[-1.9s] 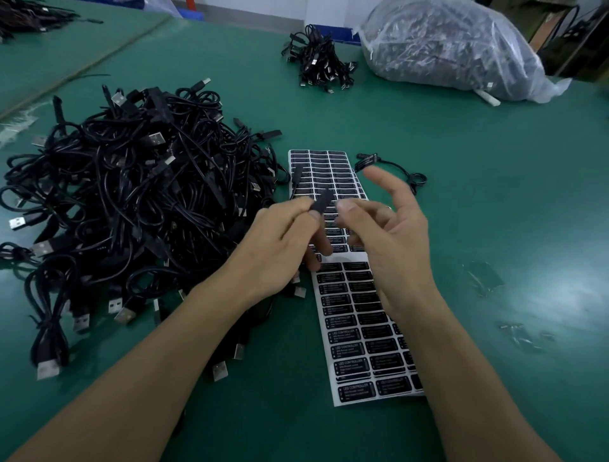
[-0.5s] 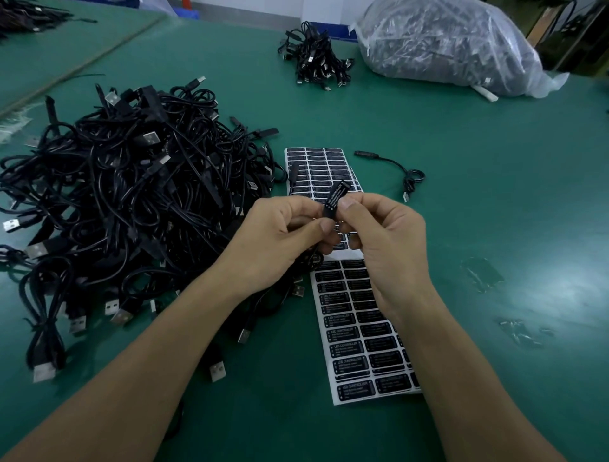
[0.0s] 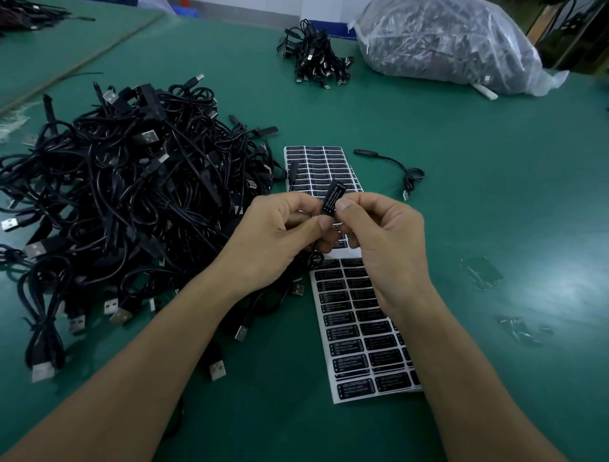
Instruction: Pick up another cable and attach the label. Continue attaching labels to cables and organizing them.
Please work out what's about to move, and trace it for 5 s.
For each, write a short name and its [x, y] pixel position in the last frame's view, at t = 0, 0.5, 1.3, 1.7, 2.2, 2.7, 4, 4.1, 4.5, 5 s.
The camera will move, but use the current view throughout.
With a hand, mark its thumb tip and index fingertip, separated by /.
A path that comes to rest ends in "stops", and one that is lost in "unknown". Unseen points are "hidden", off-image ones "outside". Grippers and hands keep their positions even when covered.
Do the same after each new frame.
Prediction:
black bundled USB cable: [313, 255] [313, 255] [313, 257] [310, 259] [309, 256] [286, 236] [419, 181] stops
black bundled USB cable: [290, 182] [290, 182] [290, 182] [290, 182] [290, 182] [290, 182] [290, 182] [288, 183] [290, 197] [285, 180]
small black label: [334, 197] [333, 198] [331, 198] [331, 200] [329, 210] [291, 165] hidden hidden hidden hidden
left hand: [329, 219]/[334, 220] [328, 221]/[335, 221] [326, 217]/[335, 224] [320, 218]/[329, 228] [328, 220]/[328, 233] [299, 176]/[301, 178] [298, 223]/[288, 197] [291, 224]/[284, 201] [285, 215]/[293, 196] [253, 196]/[273, 188]
right hand: [341, 203]/[334, 212] [340, 203]/[333, 211] [335, 204]/[330, 209] [328, 206]/[334, 207] [337, 197]/[336, 199] [282, 247]/[286, 221] [417, 168]/[418, 163] [394, 176]/[384, 173] [302, 177]/[321, 176] [357, 186]/[373, 167]

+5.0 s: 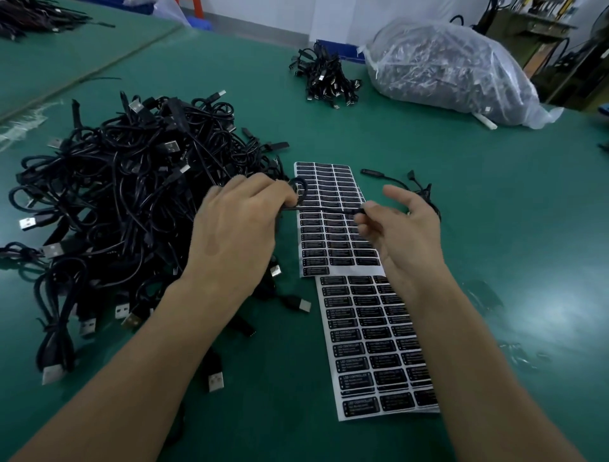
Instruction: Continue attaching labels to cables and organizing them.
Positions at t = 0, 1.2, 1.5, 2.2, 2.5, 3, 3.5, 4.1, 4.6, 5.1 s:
black bundled USB cable: [301, 197] [319, 269] [328, 254] [333, 224] [332, 226] [315, 217] [310, 215] [307, 215] [304, 214] [275, 200]
short sheet of black labels: [333, 213] [340, 213] [348, 211] [367, 193] [358, 197] [360, 193] [357, 189] [360, 189] [359, 187] [350, 207]
small black label: hidden hidden hidden hidden hidden hidden hidden hidden [342, 245] [325, 230]
left hand: [267, 210]/[287, 203] [336, 279]/[335, 261] [337, 261]/[324, 252] [338, 229]/[328, 242] [337, 232]/[328, 246] [343, 245]/[317, 239] [341, 246]/[310, 236] [340, 243]/[307, 235] [330, 246]/[303, 232] [305, 222]/[277, 216]
right hand: [366, 206]/[382, 189] [356, 254]/[387, 230] [362, 250]/[378, 249] [363, 224]/[386, 210] [349, 233]/[372, 217] [349, 229]/[372, 219] [344, 232]/[366, 221] [346, 232]/[368, 220] [345, 232]/[366, 221] [353, 245]/[390, 231]

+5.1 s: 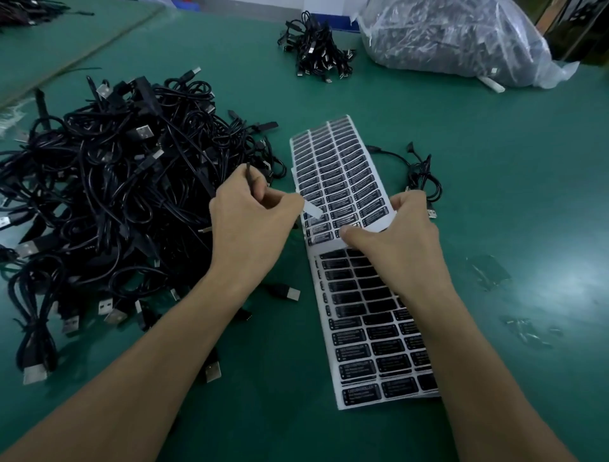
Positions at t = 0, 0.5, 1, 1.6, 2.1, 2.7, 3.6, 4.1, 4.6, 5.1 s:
black bundled USB cable: [250, 179] [264, 184] [270, 188] [270, 189] [306, 203] [330, 211] stops
short sheet of black labels: [338, 183] [318, 191] stops
small black label: [312, 210] [317, 217] [327, 200] [327, 200] [358, 163] [374, 163] [335, 192] [333, 194] stops
left hand: [290, 203]/[258, 198] [305, 216]/[272, 206] [316, 207]/[280, 201] [314, 210]/[279, 201] [331, 210]/[306, 223] [320, 210]/[327, 223] [329, 217]/[334, 208] [330, 218]/[326, 206] [330, 220]/[329, 209] [332, 221]/[332, 212]
right hand: [345, 224]/[384, 207] [313, 230]/[322, 217] [325, 210]/[323, 204] [328, 203]/[327, 204] [345, 187]/[356, 170] [344, 197]/[376, 165] [339, 198]/[333, 202] stops

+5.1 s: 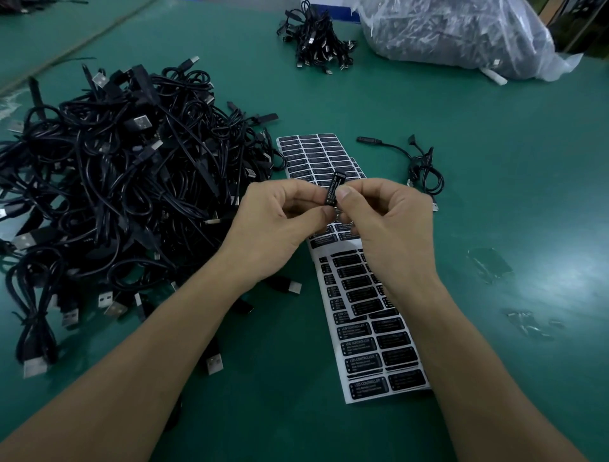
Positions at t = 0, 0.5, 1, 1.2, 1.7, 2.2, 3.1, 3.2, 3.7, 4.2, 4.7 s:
black bundled USB cable: [330, 200] [331, 197] [331, 198] [332, 198] [332, 198] [336, 194] [329, 182] [314, 167] [307, 185] [439, 123] [413, 152]
small black label: [335, 188] [335, 185] [335, 187] [335, 187] [336, 187] [337, 184] [326, 175] [308, 155] [214, 111] hidden hidden
left hand: [333, 213]/[334, 204] [330, 205]/[336, 204] [331, 208]/[334, 207] [332, 206]/[334, 207] [333, 207]/[336, 207] [332, 206]/[334, 206] [332, 185]/[342, 183] [317, 165]/[319, 171] [230, 99]/[248, 132] [193, 121]/[239, 137] [185, 128]/[231, 146]
right hand: [341, 188]/[334, 194] [339, 188]/[334, 194] [338, 191]/[332, 195] [339, 190]/[334, 195] [339, 189]/[335, 196] [333, 189]/[343, 199] [351, 172]/[329, 172] [315, 206]/[311, 177] [306, 202]/[300, 192] [451, 114]/[434, 125] [295, 170]/[294, 189]

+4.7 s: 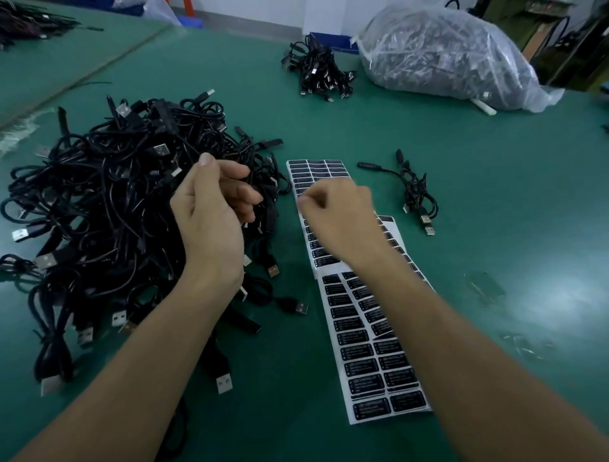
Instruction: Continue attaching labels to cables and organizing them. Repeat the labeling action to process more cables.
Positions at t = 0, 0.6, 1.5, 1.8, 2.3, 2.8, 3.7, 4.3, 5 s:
black USB cable with flat plug: hidden [258, 143] [297, 190] [290, 215] [336, 235] [332, 224] [326, 219] [324, 222] [299, 200]
short sheet of black labels: [321, 191] [321, 191] [321, 191] [321, 191] [321, 191] [337, 210] [326, 202] [324, 205] [329, 216]
small black label: hidden hidden hidden hidden hidden hidden [344, 248] [346, 249] [334, 237]
left hand: [205, 159]/[247, 176] [237, 166]/[273, 188] [299, 181]/[288, 142] [289, 175]/[287, 168] [338, 230]/[328, 248] [333, 227]/[327, 244] [355, 252]/[326, 235] [346, 247]/[317, 241] [323, 228]/[294, 233]
right hand: [302, 197]/[301, 214] [288, 139]/[280, 152] [396, 206]/[384, 206] [362, 216]/[349, 224] [363, 214]/[357, 218] [345, 260]/[378, 232] [354, 255]/[336, 254] [348, 249]/[355, 223] [334, 248]/[352, 239]

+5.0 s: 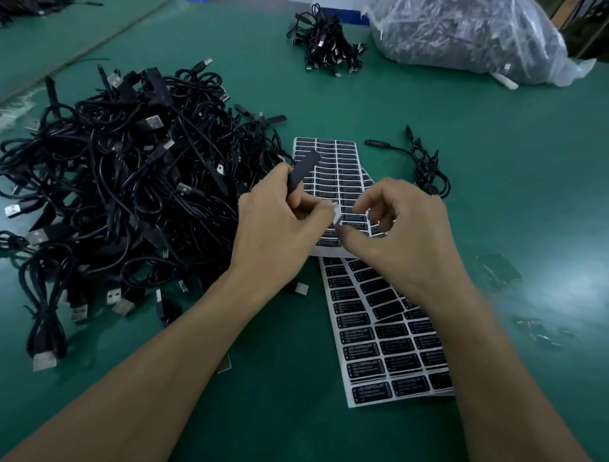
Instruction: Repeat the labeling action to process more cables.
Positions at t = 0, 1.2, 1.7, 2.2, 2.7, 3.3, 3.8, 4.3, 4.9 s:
black USB cable with flat plug: [299, 173] [294, 169] [301, 173] [334, 194] [339, 195] stops
small black label: [336, 213] [339, 188] [345, 198] [368, 152] [382, 157] [349, 181] [349, 182] [349, 183] [346, 187]
left hand: [325, 204]/[293, 208] [328, 201]/[293, 199] [331, 210]/[298, 204] [330, 191]/[325, 221] [329, 197]/[332, 232] [333, 198]/[348, 219] [334, 202]/[355, 224] [337, 200]/[359, 218] [335, 202]/[355, 223]
right hand: [336, 226]/[355, 216] [341, 200]/[337, 198] [346, 201]/[345, 205] [350, 186]/[368, 159] [364, 180]/[385, 164] [350, 190]/[344, 193] stops

